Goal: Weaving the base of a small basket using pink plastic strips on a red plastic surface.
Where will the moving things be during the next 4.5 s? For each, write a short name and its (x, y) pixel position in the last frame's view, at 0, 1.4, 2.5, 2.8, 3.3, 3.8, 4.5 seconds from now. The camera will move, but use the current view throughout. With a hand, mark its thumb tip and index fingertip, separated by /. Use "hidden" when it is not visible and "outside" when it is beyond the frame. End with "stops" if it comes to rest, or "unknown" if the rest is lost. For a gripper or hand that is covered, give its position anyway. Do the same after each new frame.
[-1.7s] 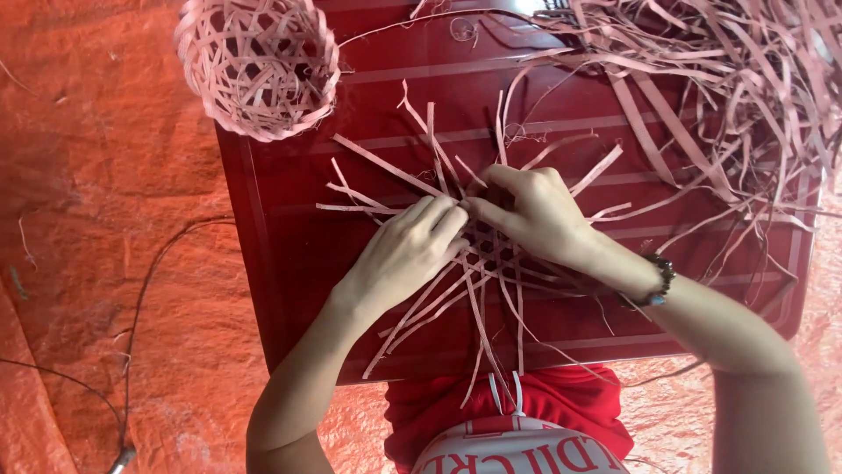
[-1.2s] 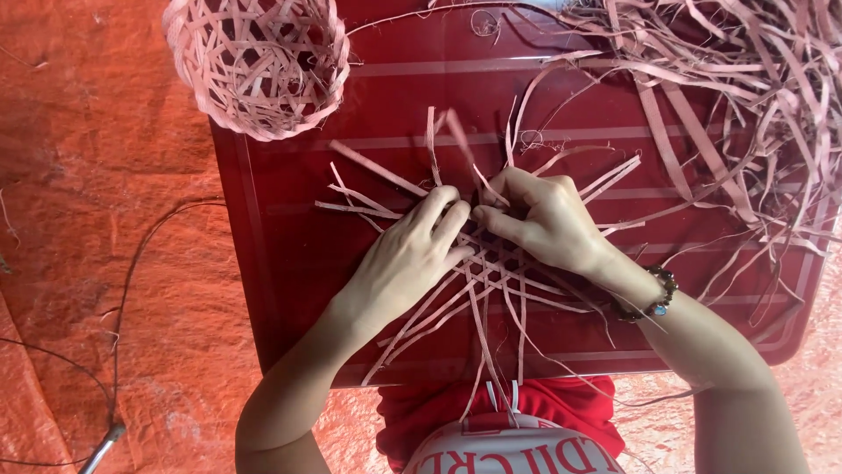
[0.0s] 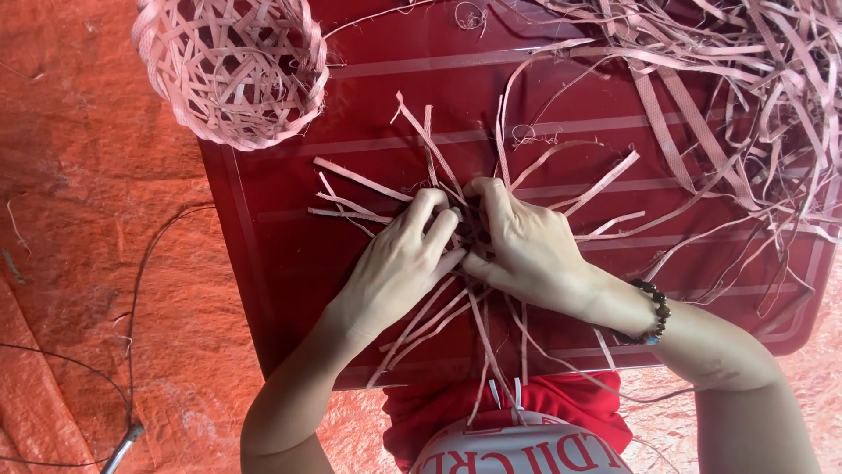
pink woven basket base: (471, 250) (490, 258) (496, 263) (495, 258) (487, 256) (488, 257) (504, 262)
left hand: (461, 254)/(451, 229) (463, 240)/(472, 237) (462, 235)/(478, 227) (446, 232)/(482, 221) (441, 230)/(485, 218) (445, 229)/(483, 218) (505, 286)/(483, 238)
right hand: (472, 256)/(472, 193) (521, 249)/(515, 236) (526, 248)/(513, 238) (520, 283)/(494, 272) (506, 292)/(487, 287) (505, 292)/(487, 287) (540, 252)/(535, 229)

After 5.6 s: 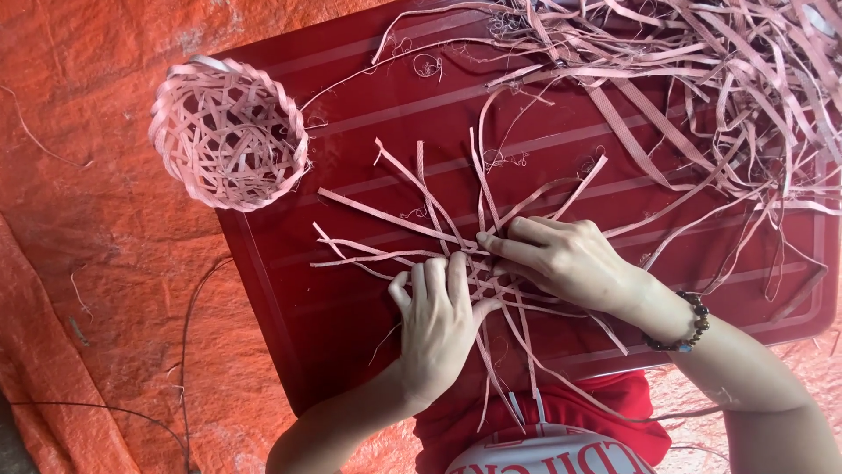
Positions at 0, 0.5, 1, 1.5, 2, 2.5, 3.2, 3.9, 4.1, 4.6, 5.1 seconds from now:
left hand: (503, 305)/(460, 255) (500, 314)/(462, 257) (461, 267)/(439, 227) (450, 262)/(441, 227) (455, 261)/(444, 249) (455, 263)/(452, 258) (450, 263)/(453, 254) (465, 264)/(441, 244) (463, 263)/(447, 242) stops
right hand: (498, 265)/(487, 235) (498, 267)/(494, 252) (507, 266)/(501, 249) (506, 263)/(497, 249) (521, 267)/(508, 263) (511, 248)/(493, 251) (496, 249)/(482, 255) (502, 239)/(484, 243) (499, 236)/(481, 240) (504, 240)/(498, 230) (503, 235)/(479, 236)

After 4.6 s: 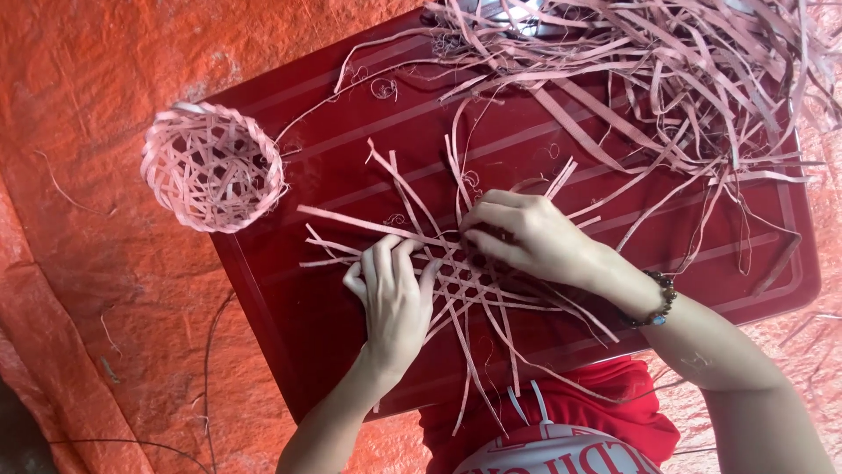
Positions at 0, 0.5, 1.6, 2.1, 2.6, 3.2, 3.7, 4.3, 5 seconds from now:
left hand: (437, 265)/(419, 248) (436, 264)/(420, 248) (440, 262)/(427, 251) (443, 262)/(422, 234) (445, 262)/(428, 237) (446, 269)/(413, 226) (444, 267)/(442, 260) (449, 267)/(443, 270) (451, 264)/(460, 260)
right hand: (465, 235)/(460, 227) (467, 232)/(444, 235) (454, 247)/(445, 237) (447, 245)/(439, 239) (439, 252)/(439, 241) (440, 260)/(442, 246) (444, 261)/(450, 255) (446, 245)/(457, 240) (452, 244)/(465, 237)

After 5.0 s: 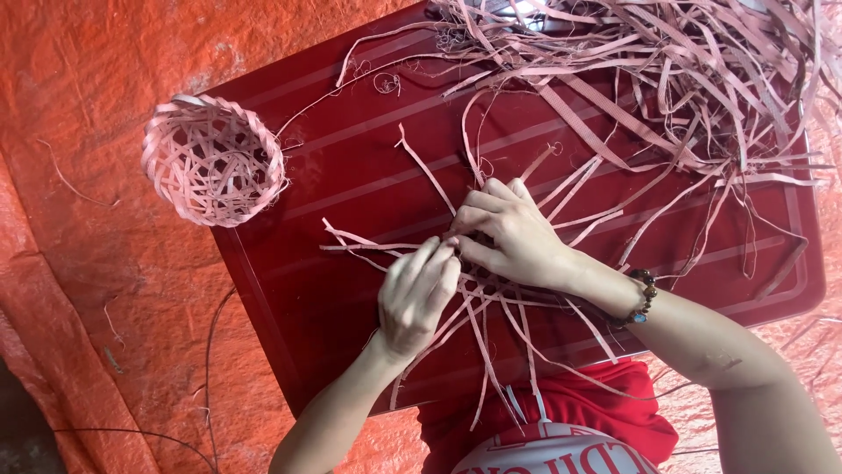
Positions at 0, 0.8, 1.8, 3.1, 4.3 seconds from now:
left hand: (451, 262)/(461, 258) (438, 243)/(439, 226) (446, 246)/(435, 243) (440, 248)/(437, 245) (439, 249)/(439, 248)
right hand: (453, 242)/(466, 236) (453, 242)/(460, 233) (474, 226)/(472, 229) (467, 252)/(445, 260) (466, 256)/(453, 260)

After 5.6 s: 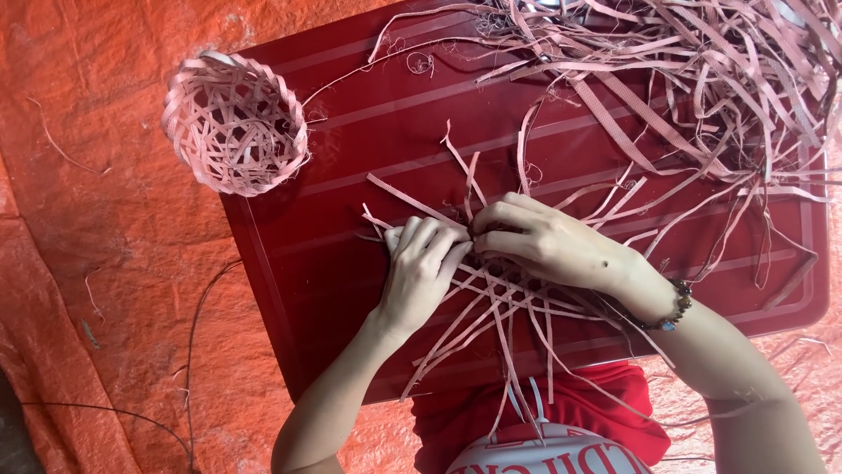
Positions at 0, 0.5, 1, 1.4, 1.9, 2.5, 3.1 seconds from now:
left hand: (467, 243)/(465, 243) (463, 261)/(457, 256) (461, 258)/(464, 257) (457, 247)/(452, 246) (492, 261)/(469, 234) (483, 255)/(473, 241) (475, 255)/(471, 229)
right hand: (477, 250)/(483, 253) (479, 241)/(488, 242) (484, 254)/(493, 252) (502, 254)/(489, 245) (494, 224)/(490, 220) (504, 217)/(496, 225) (500, 242)/(502, 231)

